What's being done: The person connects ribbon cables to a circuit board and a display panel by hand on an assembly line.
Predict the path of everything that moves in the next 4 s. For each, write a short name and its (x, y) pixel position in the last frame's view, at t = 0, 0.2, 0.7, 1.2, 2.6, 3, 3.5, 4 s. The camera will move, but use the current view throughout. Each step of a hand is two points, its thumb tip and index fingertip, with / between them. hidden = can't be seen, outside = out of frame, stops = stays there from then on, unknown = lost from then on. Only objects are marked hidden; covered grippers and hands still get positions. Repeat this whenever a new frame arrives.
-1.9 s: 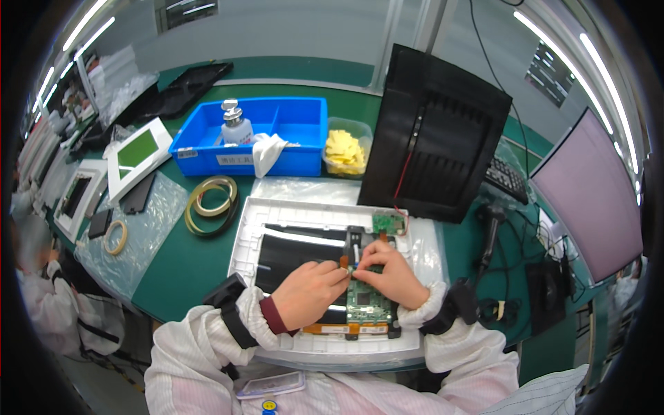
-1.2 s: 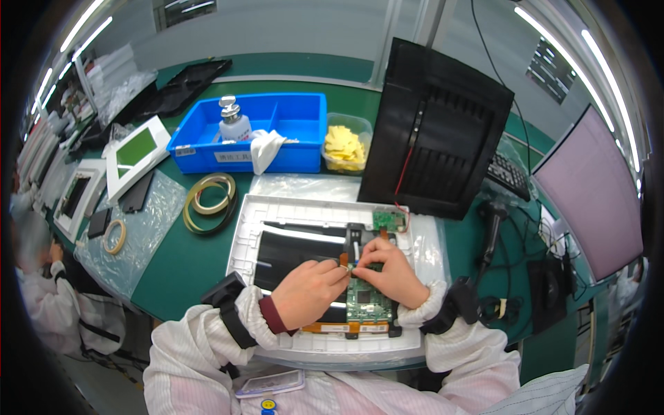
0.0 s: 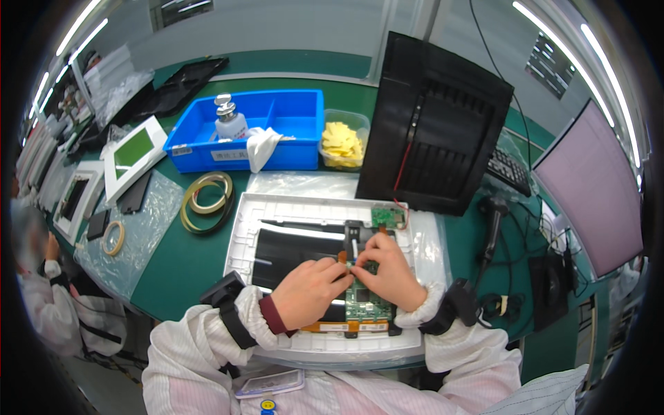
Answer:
loose coil of black tape with yellow backing: (207, 214) (207, 214) (207, 214) (207, 214) (211, 207) (193, 189) (219, 218) (276, 243)
left hand: (330, 295)/(348, 280) (329, 294)/(347, 280) (327, 287)/(347, 269) (326, 291)/(345, 279) (196, 196)/(189, 179) (179, 188)/(177, 188) (261, 258)/(254, 251) (311, 315)/(307, 300)
right hand: (356, 271)/(363, 267) (357, 267)/(366, 264) (367, 277)/(361, 268) (371, 293)/(360, 281) (372, 287)/(362, 280) (368, 287)/(361, 280) (369, 283)/(364, 273) (369, 323)/(356, 313)

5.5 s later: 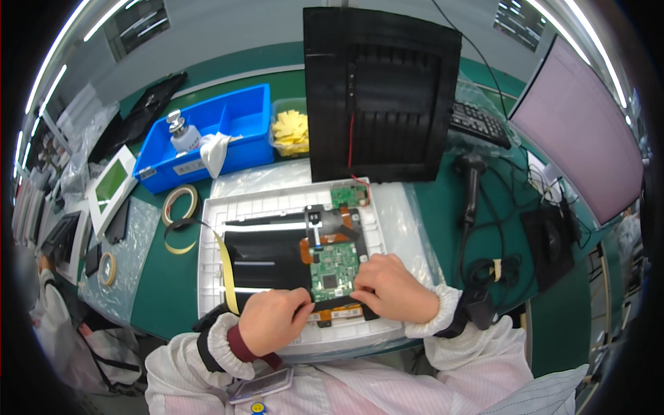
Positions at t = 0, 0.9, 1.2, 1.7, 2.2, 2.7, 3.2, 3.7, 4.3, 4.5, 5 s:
loose coil of black tape with yellow backing: (224, 257) (225, 257) (225, 253) (223, 253) (224, 254) (231, 253) (231, 247) (236, 243) (190, 234) (179, 215) (179, 215)
short strip of black tape: hidden hidden hidden hidden hidden hidden hidden (345, 317) (338, 295) (342, 297) (336, 302)
left hand: (310, 309)/(303, 309) (312, 310)/(305, 310) (311, 308)/(307, 307) (313, 307)/(310, 306) (321, 320)/(319, 317) (326, 320)/(329, 315) (329, 311)/(330, 307) (318, 288)/(318, 284) (191, 198)/(189, 177) (304, 296)/(303, 284) (331, 311)/(331, 307)
right hand: (355, 296)/(361, 293) (356, 296)/(363, 296) (357, 296)/(364, 297) (356, 297)/(362, 295) (331, 321)/(331, 312) (343, 318)/(338, 319) (348, 313)/(340, 310) (361, 323)/(350, 322) (343, 299)/(336, 294) (343, 300)/(337, 298) (340, 305)/(334, 303)

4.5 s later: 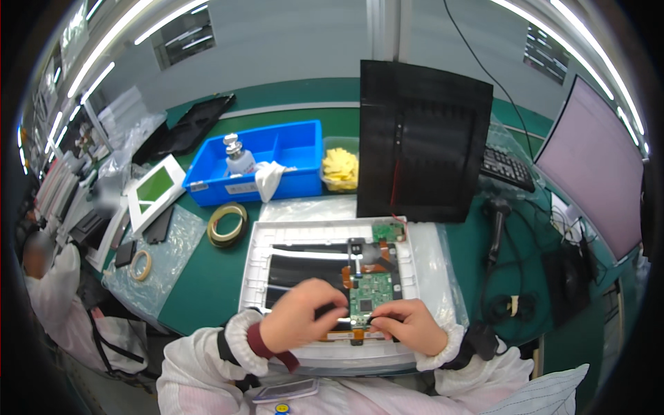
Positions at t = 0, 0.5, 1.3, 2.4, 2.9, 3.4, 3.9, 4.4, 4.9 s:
short strip of black tape: (373, 320) (368, 324) (308, 349) (351, 308) (330, 343) (327, 335) (326, 335) (328, 327) (326, 323)
left hand: (341, 315)/(341, 305) (363, 331)/(362, 327) (362, 414)/outside (302, 358)/(297, 352) (320, 342)/(315, 342) (320, 340)/(317, 333) (315, 337)/(316, 337) (309, 329)/(317, 331) (303, 334)/(309, 338)
right hand: (373, 323)/(368, 321) (371, 327)/(366, 325) (316, 350)/(311, 357) (338, 317)/(338, 321) (336, 351)/(332, 344) (337, 341)/(329, 340) (339, 338)/(329, 339) (341, 326)/(338, 332) (349, 313)/(348, 318)

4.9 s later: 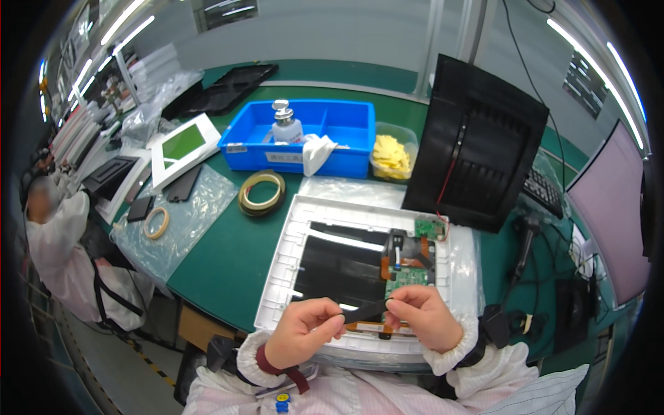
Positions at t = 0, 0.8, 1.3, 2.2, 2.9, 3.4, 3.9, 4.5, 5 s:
short strip of black tape: (364, 311) (367, 321) (368, 319) (373, 319) (373, 326) (372, 327) (373, 326) (394, 293) (452, 242)
yellow tape backing strip: hidden (357, 310) (357, 306) (365, 309) (372, 324) (371, 325) (372, 324) (349, 279) (367, 149)
left hand: (339, 320)/(343, 325) (366, 334)/(366, 331) (367, 334)/(368, 329) (370, 334)/(370, 331) (367, 335)/(367, 332) (366, 336)/(366, 333) (366, 337)/(367, 333) (323, 278)/(324, 281) (359, 147)/(360, 153)
right hand: (388, 304)/(385, 309) (375, 335)/(375, 328) (377, 333)/(377, 326) (378, 332)/(378, 327) (377, 333)/(377, 331) (377, 336)/(374, 333) (378, 335)/(375, 331) (414, 303)/(407, 300) (465, 246)/(463, 241)

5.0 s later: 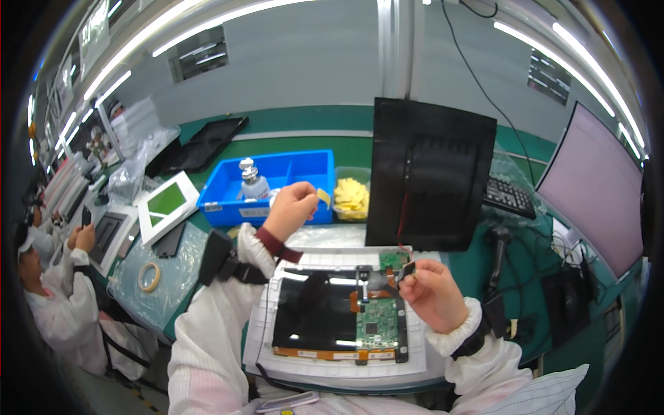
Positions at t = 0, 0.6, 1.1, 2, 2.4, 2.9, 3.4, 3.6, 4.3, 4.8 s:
short strip of black tape: (406, 272) (397, 265) (377, 285) (351, 300) (349, 304) (346, 309) (348, 319) (345, 308) (351, 319) (375, 341)
yellow tape backing strip: (324, 197) (353, 190) hidden hidden hidden hidden hidden hidden hidden hidden
left hand: (315, 196)/(317, 202) (348, 196)/(349, 195) (376, 288)/(368, 290) (330, 303)/(330, 301) (327, 307)/(325, 304) (318, 312)/(321, 307) (321, 326)/(325, 321) (316, 308)/(321, 300) (326, 315)/(324, 312) (354, 340)/(350, 339)
right hand: (419, 273)/(415, 269) (407, 266)/(402, 264) (374, 299)/(369, 296) (366, 303)/(366, 290) (370, 308)/(375, 308) (372, 309)/(372, 303) (365, 314)/(368, 316) (371, 315)/(377, 312) (373, 329)/(380, 322) (393, 341)/(399, 335)

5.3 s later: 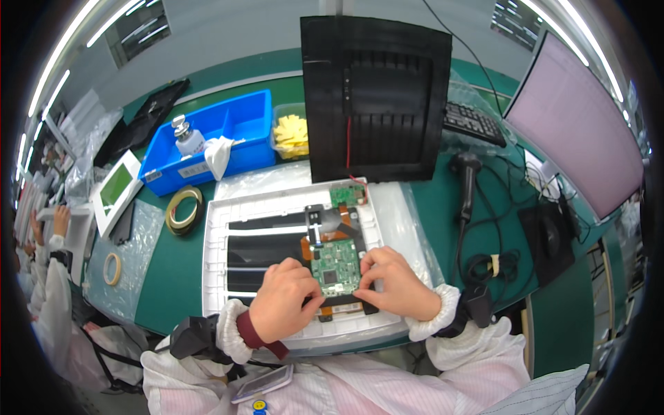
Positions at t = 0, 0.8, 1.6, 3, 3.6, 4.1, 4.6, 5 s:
left hand: (318, 301)/(313, 300) (316, 302)/(312, 301) (317, 301)/(310, 300) (319, 332)/(326, 306) (320, 331)/(327, 307) (322, 332)/(327, 307) (337, 338)/(342, 312) (342, 337)/(343, 311)
right hand: (359, 296)/(367, 292) (358, 297)/(367, 296) (357, 299)/(366, 296) (360, 300)/(368, 297) (361, 301)/(367, 296) (361, 302)/(368, 296) (353, 301)/(360, 297) (336, 302)/(344, 298)

